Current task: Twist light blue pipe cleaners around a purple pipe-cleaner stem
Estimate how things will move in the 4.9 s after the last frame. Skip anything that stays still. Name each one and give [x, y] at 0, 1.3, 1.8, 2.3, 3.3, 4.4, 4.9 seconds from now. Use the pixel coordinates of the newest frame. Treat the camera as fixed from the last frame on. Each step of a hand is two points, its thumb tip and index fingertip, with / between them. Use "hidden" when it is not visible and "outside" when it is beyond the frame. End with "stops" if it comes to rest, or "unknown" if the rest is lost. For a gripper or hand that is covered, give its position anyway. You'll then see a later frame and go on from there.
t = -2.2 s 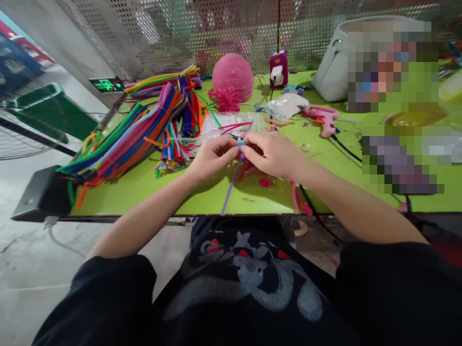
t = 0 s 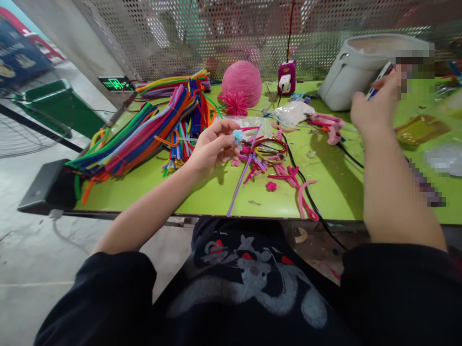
light blue pipe cleaner: [238, 136] [249, 147] [245, 138] [247, 138] [245, 145] [251, 148] [245, 145]
left hand: [236, 141]/[231, 134] [257, 162]/[249, 148] [254, 141]/[241, 143] [258, 143]/[246, 147] [262, 141]/[250, 145] [260, 144]/[253, 156] [256, 142]/[248, 152]

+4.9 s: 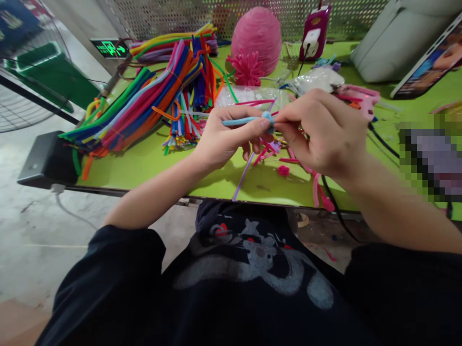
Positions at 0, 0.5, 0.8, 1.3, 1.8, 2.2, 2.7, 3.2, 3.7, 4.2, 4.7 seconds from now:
light blue pipe cleaner: [260, 119] [257, 116] [255, 115] [255, 114] [254, 106] [251, 110] [250, 113] [251, 104] [246, 99] [263, 99] [265, 106]
left hand: [275, 114]/[262, 129] [273, 107]/[261, 128] [270, 114]/[260, 128] [261, 117]/[256, 125] [264, 106]/[259, 121] [269, 112]/[258, 128] [252, 118]/[251, 127] [260, 101]/[250, 121] [257, 98]/[253, 113] [260, 117]/[254, 118] [256, 113]/[249, 124]
right hand: [274, 122]/[274, 131] [273, 121]/[277, 126] [269, 120]/[271, 128] [259, 115]/[278, 130] [266, 118]/[266, 120] [270, 118]/[265, 128] [247, 111]/[288, 131] [269, 98]/[274, 111] [247, 99]/[271, 121] [272, 109]/[280, 112] [273, 102]/[286, 108]

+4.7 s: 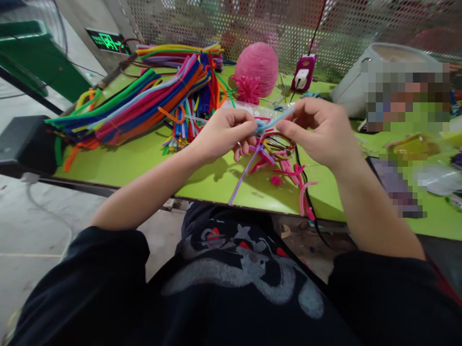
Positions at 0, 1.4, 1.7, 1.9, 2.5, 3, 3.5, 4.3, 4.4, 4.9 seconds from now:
light blue pipe cleaner: [267, 124] [259, 116] [256, 108] [255, 106] [248, 119] [249, 126] [253, 121] [260, 118] [260, 119] [262, 127]
long purple pipe cleaner: [251, 159] [251, 159] [290, 120] [271, 134] [255, 158] [251, 160] [250, 166] hidden hidden hidden
scissors with red and yellow handles: [275, 145] [274, 141] [297, 124] [280, 133] [272, 135] [271, 139] [289, 132] hidden hidden hidden
left hand: [258, 128]/[252, 137] [254, 123]/[255, 127] [249, 115]/[252, 120] [249, 115]/[250, 121] [245, 124]/[244, 131] [243, 126]/[248, 131] [247, 126]/[249, 122] [258, 115]/[253, 119] [261, 110]/[252, 118] [265, 120]/[259, 128]
right hand: [275, 122]/[284, 128] [279, 149]/[278, 147] [282, 128]/[292, 131] [266, 134]/[276, 148] [261, 134]/[274, 154] [254, 138]/[271, 158] [259, 157]/[250, 148] [256, 114]/[255, 122] [260, 112]/[256, 121] [273, 124]/[262, 132]

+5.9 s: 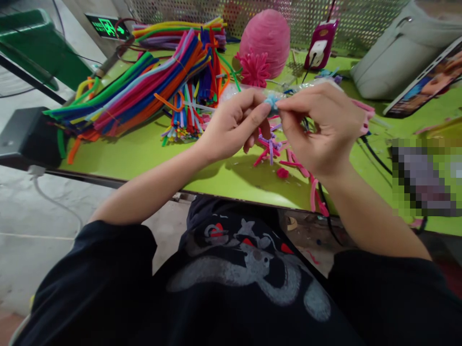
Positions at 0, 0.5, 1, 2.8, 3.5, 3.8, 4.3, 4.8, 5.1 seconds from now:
light blue pipe cleaner: [272, 102] [270, 113] [271, 117] [261, 114] [262, 109] [260, 126] [258, 110] [263, 116] [261, 127]
left hand: [279, 102]/[265, 117] [280, 111]/[261, 124] [273, 106]/[264, 124] [255, 116]/[245, 127] [256, 118]/[246, 126] [260, 126]/[249, 137] [253, 117]/[245, 126] [259, 121]/[252, 127] [257, 131]/[250, 141]
right hand: [280, 107]/[273, 113] [277, 122]/[277, 127] [283, 121]/[275, 126] [261, 128]/[268, 124] [273, 114]/[267, 127] [259, 143]/[282, 151] [269, 127]/[263, 132] [269, 120]/[265, 127] [261, 144]/[270, 151]

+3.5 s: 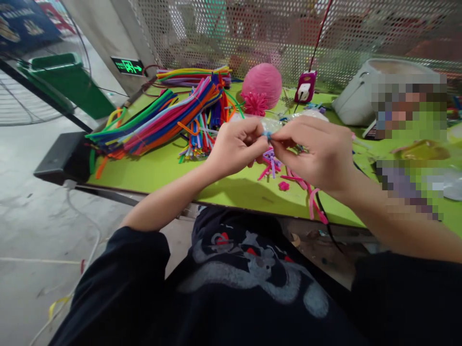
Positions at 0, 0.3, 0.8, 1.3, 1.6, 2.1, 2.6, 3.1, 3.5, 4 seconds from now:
light blue pipe cleaner: [269, 136] [267, 147] [264, 135] [267, 140] [266, 148] [259, 157] [271, 136] [278, 152] stops
left hand: [263, 142]/[256, 148] [265, 147]/[258, 155] [259, 140]/[254, 147] [264, 143]/[259, 148] [262, 151]/[258, 159] [258, 159]/[247, 160] [270, 139]/[267, 151] [277, 160]/[278, 141] [274, 157]/[275, 156] [272, 157]/[279, 152]
right hand: [277, 139]/[272, 148] [268, 160]/[284, 166] [273, 148]/[268, 152] [272, 143]/[269, 148] [267, 160]/[274, 166] [265, 176]/[277, 182] [269, 143]/[273, 146] [286, 154]/[283, 158] stops

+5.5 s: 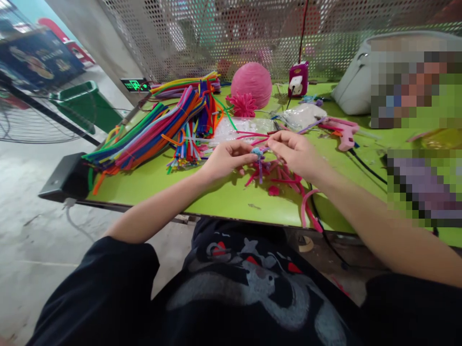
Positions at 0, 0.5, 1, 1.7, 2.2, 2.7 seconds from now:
light blue pipe cleaner: [258, 153] [258, 154] [259, 158] [260, 169] [269, 199] [260, 176]
left hand: [264, 159]/[255, 156] [264, 156]/[255, 158] [263, 159]/[256, 159] [258, 171]/[255, 171] [251, 187]/[254, 193] [256, 180]/[256, 182]
right hand: [261, 144]/[265, 149] [257, 156]/[261, 158] [259, 160]/[264, 162] [257, 173]/[265, 178] [264, 199]/[274, 196] [259, 184]/[273, 185]

